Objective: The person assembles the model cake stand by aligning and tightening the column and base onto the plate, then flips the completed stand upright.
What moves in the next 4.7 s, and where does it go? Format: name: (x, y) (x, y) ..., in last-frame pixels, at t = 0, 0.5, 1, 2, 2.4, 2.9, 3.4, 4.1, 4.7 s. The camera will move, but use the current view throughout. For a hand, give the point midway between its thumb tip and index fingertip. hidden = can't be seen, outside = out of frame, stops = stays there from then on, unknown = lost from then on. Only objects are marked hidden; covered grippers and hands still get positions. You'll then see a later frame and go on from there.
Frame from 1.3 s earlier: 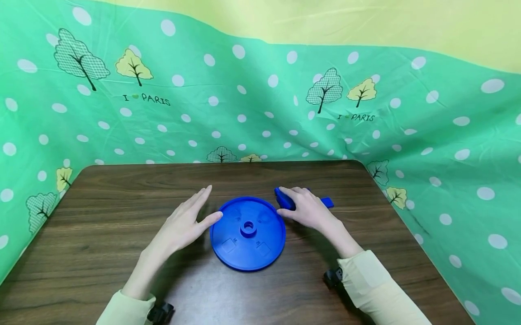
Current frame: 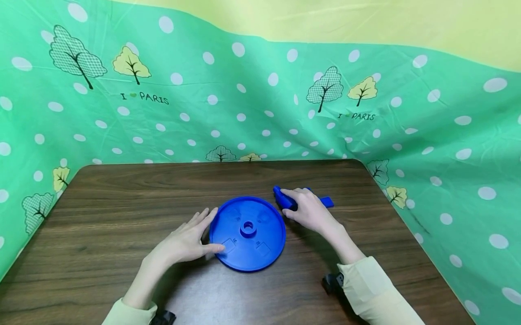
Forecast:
blue cylindrical column: (284, 200) (285, 198) (287, 196) (278, 195) (276, 197) (273, 201) (270, 206) (264, 213) (259, 217)
right hand: (289, 201) (291, 200) (292, 197) (286, 198) (284, 198) (283, 200) (278, 203) (271, 210) (264, 213)

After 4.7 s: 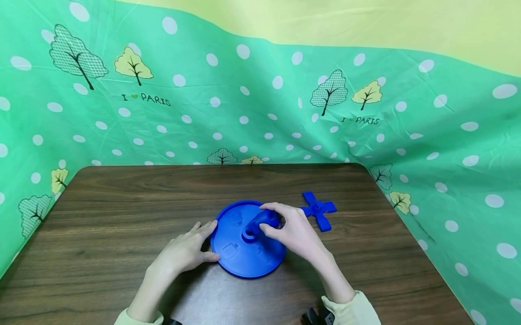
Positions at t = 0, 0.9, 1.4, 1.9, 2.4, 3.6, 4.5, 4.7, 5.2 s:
blue cylindrical column: (261, 222) (251, 225) stops
right hand: (267, 218) (255, 218) stops

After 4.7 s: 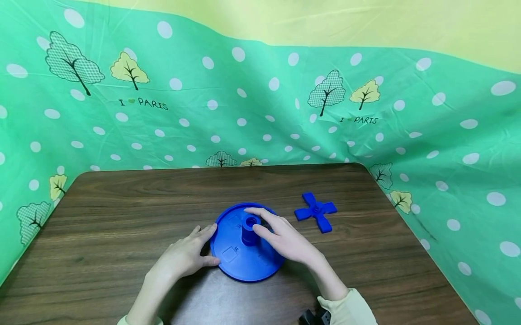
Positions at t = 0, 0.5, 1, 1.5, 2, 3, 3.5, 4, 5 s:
right hand: (255, 219) (255, 218) (255, 221) (256, 221) (255, 219) (253, 222) (254, 222) (265, 215) (317, 201)

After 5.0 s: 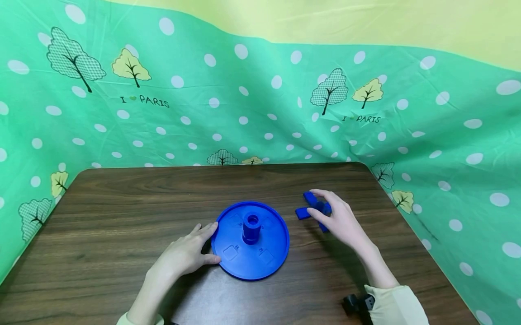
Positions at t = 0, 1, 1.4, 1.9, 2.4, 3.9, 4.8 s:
blue cross-shaped base: (317, 209) (317, 209) (317, 209) (316, 209) (315, 206) (294, 197) (272, 211)
right hand: (318, 200) (327, 213) (328, 217) (330, 216) (331, 209) (305, 189) (274, 204)

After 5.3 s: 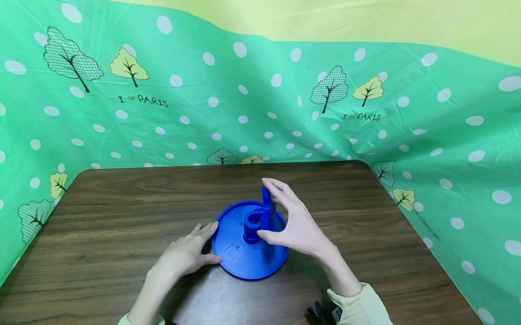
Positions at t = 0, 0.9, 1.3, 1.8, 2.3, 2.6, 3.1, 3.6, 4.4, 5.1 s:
blue cross-shaped base: (266, 212) (257, 218) (254, 217) stops
right hand: (266, 206) (252, 215) (246, 221) (242, 223) (240, 222) (243, 220) (255, 216) (257, 215) (273, 208) (275, 211)

